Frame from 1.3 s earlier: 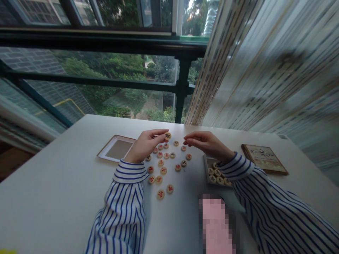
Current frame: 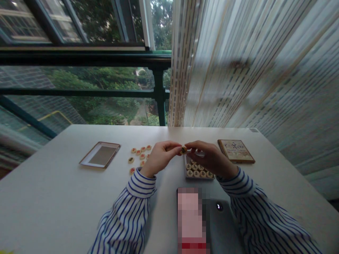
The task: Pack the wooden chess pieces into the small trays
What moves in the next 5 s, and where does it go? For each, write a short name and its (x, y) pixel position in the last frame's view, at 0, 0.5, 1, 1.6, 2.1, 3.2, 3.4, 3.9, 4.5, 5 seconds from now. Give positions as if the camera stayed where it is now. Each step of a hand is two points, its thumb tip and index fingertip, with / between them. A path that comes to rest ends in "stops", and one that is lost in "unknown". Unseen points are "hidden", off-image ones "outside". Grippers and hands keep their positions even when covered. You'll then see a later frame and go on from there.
round wooden chess piece with black character: (184, 150) (187, 150) (186, 153) (188, 156) (189, 158) stops
left hand: (183, 148)/(184, 148) (189, 152)/(187, 148) (185, 153)/(186, 149) (184, 157)/(185, 155) (183, 161)/(184, 157) stops
right hand: (190, 156)/(184, 148) (191, 156)/(187, 151) (188, 158)/(185, 152) (189, 160)/(186, 156) (190, 160)/(189, 157) (190, 160)/(187, 158) (190, 161)/(187, 159) (190, 161)/(187, 160) (189, 162)/(188, 160) (193, 157)/(192, 156)

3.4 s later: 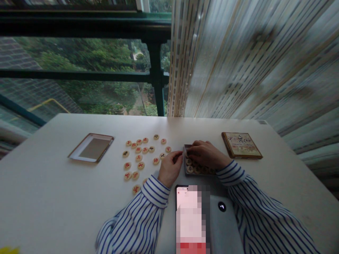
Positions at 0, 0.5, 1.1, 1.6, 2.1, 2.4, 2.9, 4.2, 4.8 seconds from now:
left hand: (182, 156)/(184, 153) (183, 156)/(184, 152) (182, 156)/(184, 152) (182, 156)/(184, 152) (182, 157)/(183, 152) (179, 161)/(181, 155) (137, 153)/(137, 147) (125, 154)/(125, 146) (130, 153)/(126, 143)
right hand: (191, 156)/(187, 154) (190, 156)/(188, 155) (190, 157)/(188, 154) (195, 152)/(193, 150) (196, 150)/(194, 151) (192, 152)/(191, 152) (175, 150)/(173, 150) (150, 156)/(148, 154) (157, 156)/(156, 154)

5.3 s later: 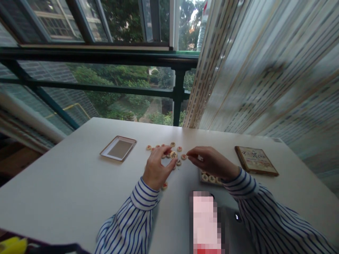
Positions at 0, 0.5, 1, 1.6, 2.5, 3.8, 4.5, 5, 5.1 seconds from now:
round wooden chess piece with black character: (174, 155) (196, 157) (207, 156) (209, 152) (205, 153) hidden hidden hidden hidden
left hand: (176, 158)/(172, 147) (198, 161)/(196, 150) (210, 160)/(204, 152) (209, 151)/(207, 153) (206, 150)/(205, 152) (199, 160)/(200, 158) stops
right hand: (190, 158)/(187, 159) (202, 159)/(197, 156) (213, 158)/(207, 155) (213, 158)/(207, 153) (206, 158)/(203, 153) (205, 160)/(202, 157) stops

